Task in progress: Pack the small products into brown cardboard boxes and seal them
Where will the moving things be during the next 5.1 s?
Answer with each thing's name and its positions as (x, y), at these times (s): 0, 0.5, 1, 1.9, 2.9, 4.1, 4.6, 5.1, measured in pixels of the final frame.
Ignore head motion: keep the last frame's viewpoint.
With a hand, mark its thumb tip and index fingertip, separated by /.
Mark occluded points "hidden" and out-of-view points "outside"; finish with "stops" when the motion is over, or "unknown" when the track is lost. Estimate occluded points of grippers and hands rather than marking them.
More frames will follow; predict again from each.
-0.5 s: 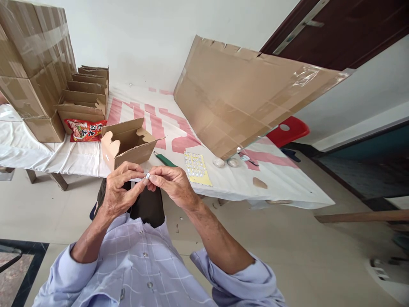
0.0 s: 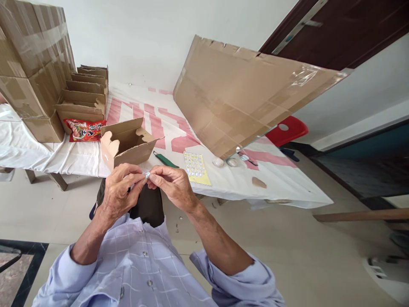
small white sticker: (147, 175) (146, 176) (147, 181) (146, 181) (149, 186) (148, 185) (151, 188) (151, 189)
left hand: (144, 178)/(147, 181) (146, 180)/(148, 181) (142, 179)/(145, 185) (144, 182)/(145, 189) (151, 185)/(146, 191) (144, 184)/(146, 191) (154, 188)/(147, 194) (153, 190)/(150, 189)
right hand: (148, 175)/(147, 183) (148, 177)/(147, 186) (147, 179)/(147, 188) (147, 181)/(148, 190) (152, 184)/(152, 192) (150, 185)/(150, 194) (153, 186)/(152, 197) (150, 187)/(153, 196)

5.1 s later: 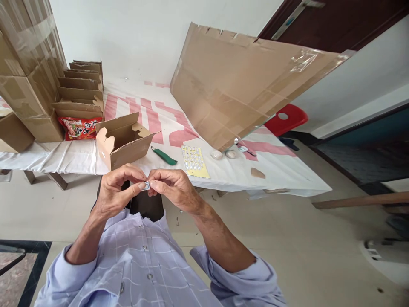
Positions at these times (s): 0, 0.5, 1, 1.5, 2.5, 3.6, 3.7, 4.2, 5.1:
left hand: (149, 186)/(146, 185) (152, 188)/(153, 190) (153, 189)/(152, 189) (153, 186)/(144, 187) (149, 183)/(141, 189) (148, 178)/(140, 185) (148, 177)/(140, 185) (149, 176)/(141, 186) (157, 184)/(149, 191)
right hand: (146, 183)/(149, 192) (145, 184)/(150, 192) (146, 184)/(149, 192) (146, 184)/(148, 185) (147, 184)/(148, 193) (150, 182)/(144, 188) (150, 184)/(144, 188) (149, 193)/(142, 195) (153, 183)/(154, 190)

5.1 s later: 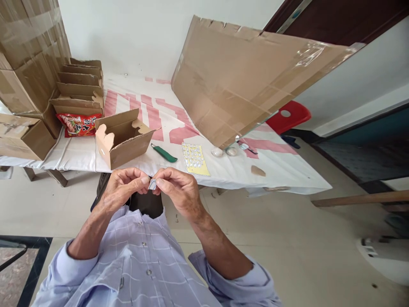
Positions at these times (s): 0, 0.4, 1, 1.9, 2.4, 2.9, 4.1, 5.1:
small white sticker: (152, 184) (153, 185) (155, 183) (158, 180) (162, 174) (166, 172) (166, 186) (166, 187)
left hand: (156, 181)/(148, 188) (160, 189)/(149, 195) (152, 182)/(153, 193) (156, 186)/(155, 196) (156, 192)/(162, 195) (162, 176)/(151, 180) (170, 188)/(161, 194) (166, 187)/(163, 195)
right hand: (152, 180)/(153, 187) (152, 182)/(154, 185) (154, 178)/(156, 185) (157, 173)/(158, 181) (163, 168)/(162, 178) (166, 165)/(163, 177) (164, 182)/(166, 185) (165, 184)/(161, 185)

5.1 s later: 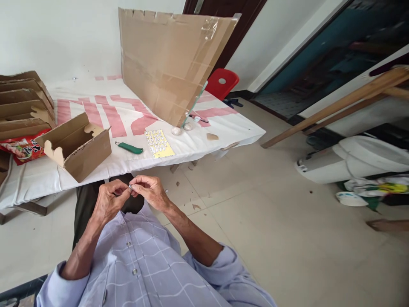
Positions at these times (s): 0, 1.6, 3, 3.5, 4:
open small cardboard box: (77, 148) (77, 148) (89, 173) (83, 165) (78, 159)
left hand: (130, 189)/(130, 196) (74, 162)/(30, 140) (72, 198)/(57, 170) (57, 178)/(48, 170) (44, 161)/(38, 165)
right hand: (127, 186)/(127, 187) (180, 168)/(178, 169) (109, 184)/(106, 156) unknown

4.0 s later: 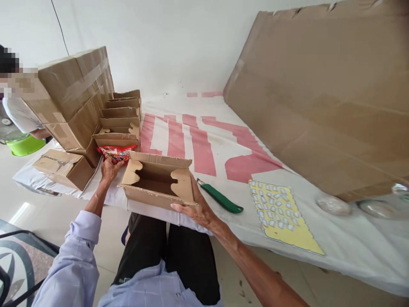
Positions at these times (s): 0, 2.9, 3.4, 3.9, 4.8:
open small cardboard box: (158, 182) (127, 122) (125, 113) (124, 121) (124, 121)
red snack packet: (116, 153) (147, 102) (147, 102) hidden hidden
left hand: (122, 162)/(117, 164) (143, 131)/(138, 138) (137, 125)/(133, 132) (142, 136)/(138, 135) (55, 159)/(48, 155)
right hand: (172, 202)/(182, 170) (160, 184)/(155, 179) (160, 184)/(156, 180) (161, 184)/(156, 181) (171, 198)/(167, 196)

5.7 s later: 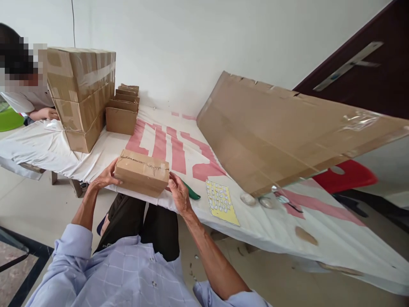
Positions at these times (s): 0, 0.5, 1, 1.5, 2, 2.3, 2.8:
taped small cardboard box: (141, 173) (156, 174) (157, 173) (164, 176) stops
left hand: (125, 182)/(126, 157) (140, 193)/(135, 158) (151, 195)/(147, 161) (155, 195)/(154, 163) (155, 195)/(154, 162) (155, 194)/(155, 162) (156, 194)/(158, 163)
right hand: (170, 179)/(167, 172) (187, 180)/(181, 179) (175, 167)/(172, 163) (162, 168)/(164, 171) (161, 167)/(166, 173) (159, 165)/(163, 174) (159, 162)/(164, 168)

